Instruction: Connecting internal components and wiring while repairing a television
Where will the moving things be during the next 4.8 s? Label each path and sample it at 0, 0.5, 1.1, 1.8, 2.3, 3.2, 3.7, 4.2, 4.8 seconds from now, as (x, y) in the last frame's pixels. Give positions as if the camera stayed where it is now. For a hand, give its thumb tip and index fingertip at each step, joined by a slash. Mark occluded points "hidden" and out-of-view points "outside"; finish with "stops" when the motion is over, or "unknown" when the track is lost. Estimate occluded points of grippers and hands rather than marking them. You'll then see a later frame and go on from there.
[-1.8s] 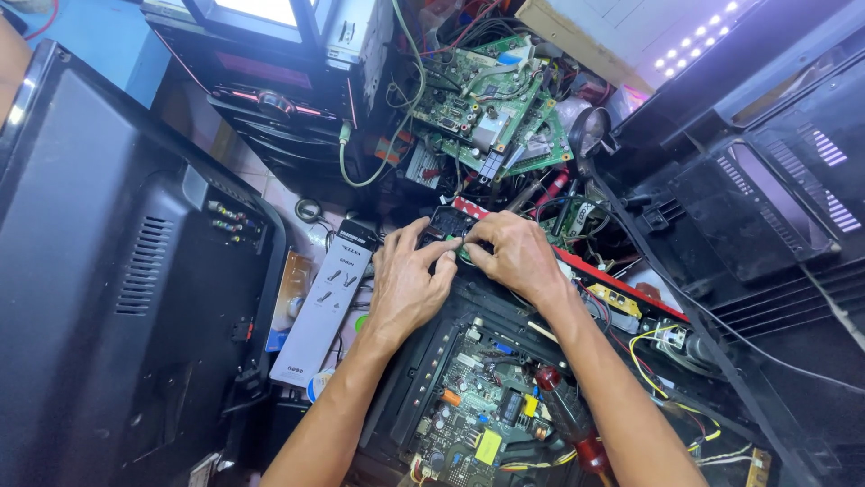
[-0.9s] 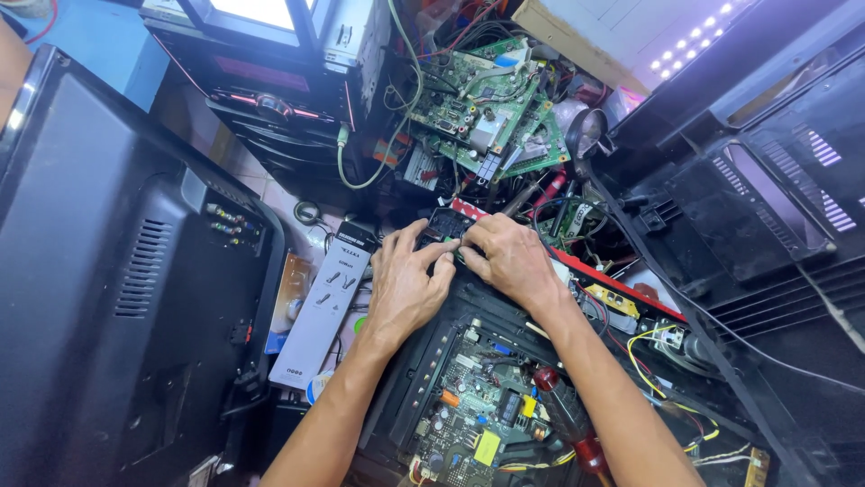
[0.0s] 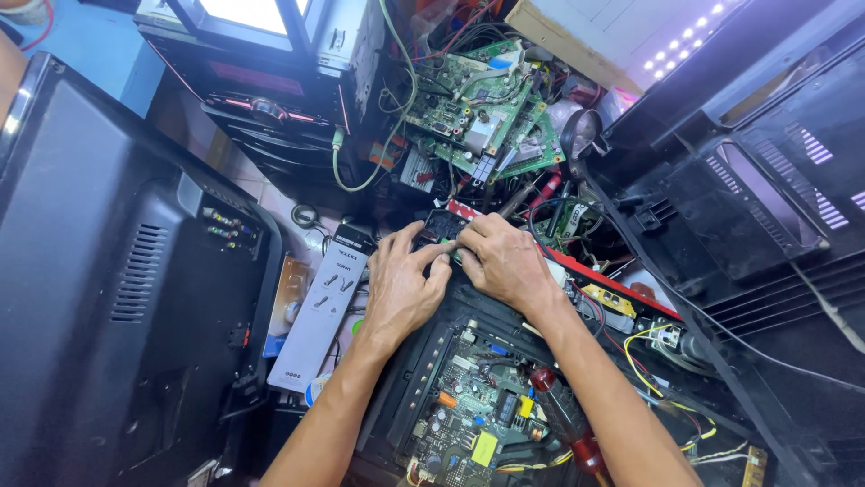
red and black handled screwdriver: (569, 422) (569, 422) (569, 422) (569, 422) (569, 422) (543, 252) (490, 192) (478, 188) (475, 189)
left hand: (442, 262)/(455, 246) (442, 260)/(456, 246) (443, 260)/(455, 245) (446, 262)/(454, 249) (441, 268)/(456, 249) (594, 271)/(579, 195) (555, 206)/(508, 135) (527, 214)/(485, 152) (516, 216)/(472, 155)
right hand: (460, 252)/(468, 251) (460, 251)/(467, 245) (462, 250)/(467, 247) (460, 249)/(469, 247) (543, 457)/(577, 408) (529, 256)/(548, 196) (487, 239)/(483, 253) (475, 242)/(487, 252) (479, 242)/(493, 256)

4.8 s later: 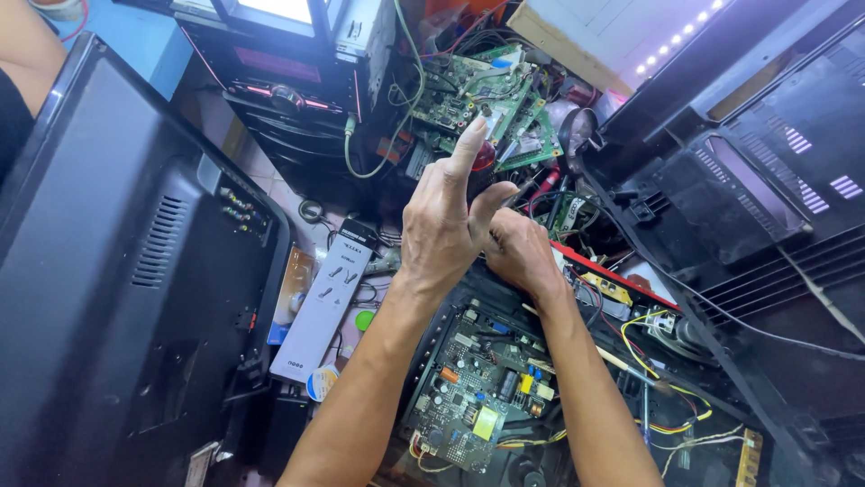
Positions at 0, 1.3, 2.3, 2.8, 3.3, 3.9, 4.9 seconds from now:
red and black handled screwdriver: (480, 168) (500, 177) (499, 177) (490, 175) (485, 172) (489, 176) (480, 188)
left hand: (519, 186)/(479, 122) (535, 197)/(522, 134) (539, 205)/(516, 143) (521, 197)/(506, 144) (518, 196)/(500, 143) (511, 193)/(505, 143) (524, 196)/(508, 145)

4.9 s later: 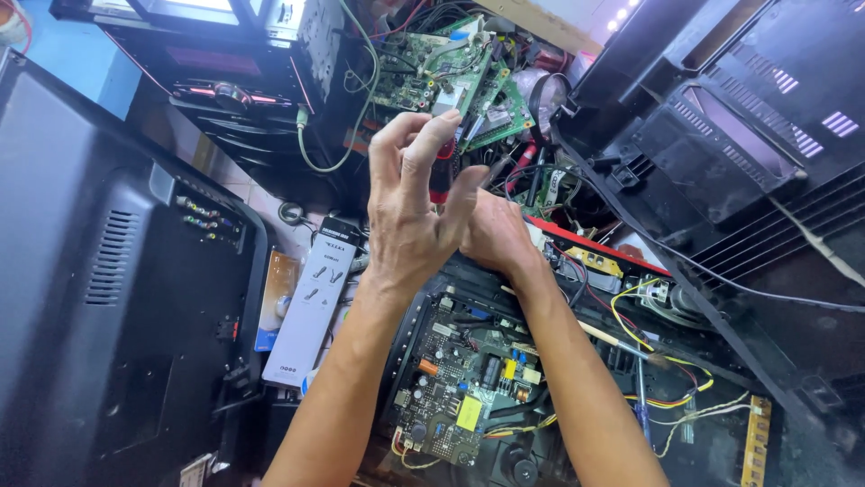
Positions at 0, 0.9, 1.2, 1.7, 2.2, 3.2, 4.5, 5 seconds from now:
left hand: (480, 166)/(451, 111) (450, 160)/(451, 112) (445, 160)/(451, 110) (474, 162)/(453, 117) (450, 161)/(446, 109) (453, 159)/(448, 109) (487, 171)/(457, 118) (475, 167)/(454, 118)

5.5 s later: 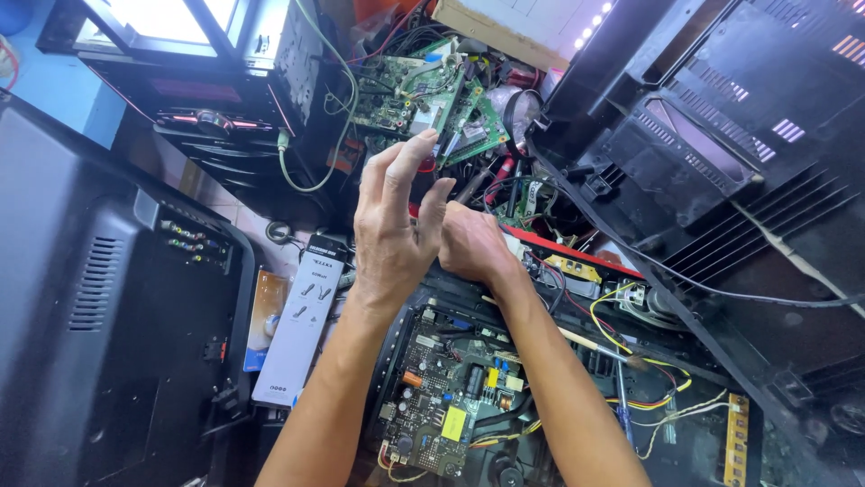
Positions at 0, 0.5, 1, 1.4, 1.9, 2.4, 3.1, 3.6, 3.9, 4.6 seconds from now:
red and black handled screwdriver: (423, 173) (421, 173) (423, 174) (423, 171) (427, 173) (430, 172) (512, 273) (554, 342) (560, 350) (554, 354)
left hand: (448, 179)/(429, 133) (454, 179)/(428, 133) (457, 180)/(429, 133) (452, 180)/(428, 130) (455, 186)/(434, 135) (465, 185)/(444, 135) (520, 231)/(481, 179) (566, 304)/(549, 263) (580, 319)/(559, 279) (573, 326)/(554, 278)
right hand: (435, 239)/(441, 239) (431, 240)/(441, 237) (437, 243)/(445, 236) (435, 240)/(444, 237) (435, 235)/(445, 237) (434, 234)/(443, 233) (652, 317)/(627, 293) (633, 323)/(610, 307) stops

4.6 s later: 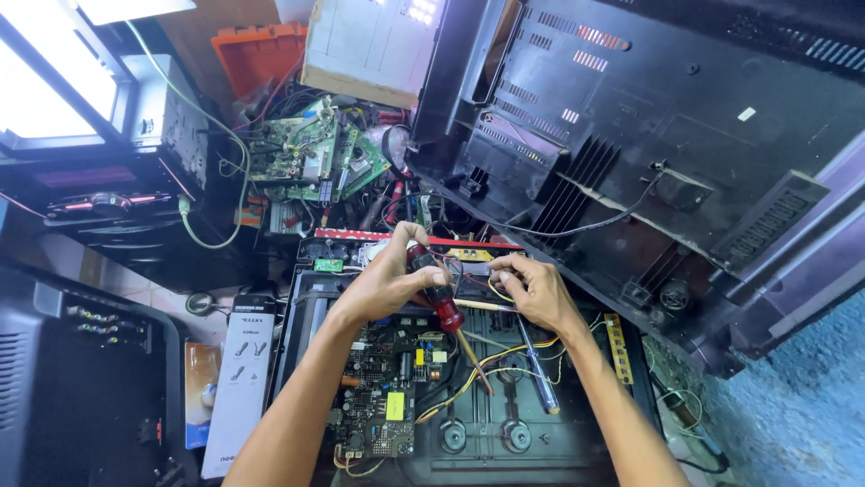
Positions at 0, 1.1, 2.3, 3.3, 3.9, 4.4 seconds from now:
red and black handled screwdriver: (445, 306) (441, 311) (435, 284) (439, 267) (468, 301) (480, 335)
left hand: (449, 277)/(430, 249) (438, 270)/(423, 251) (411, 233)/(410, 229) (397, 228)/(400, 225) (439, 276)/(442, 258) (454, 308)/(467, 297)
right hand: (503, 274)/(488, 266) (500, 275)/(491, 267) (515, 272)/(496, 268) (490, 316)/(480, 300) (510, 333)/(488, 318) (511, 290)/(501, 290)

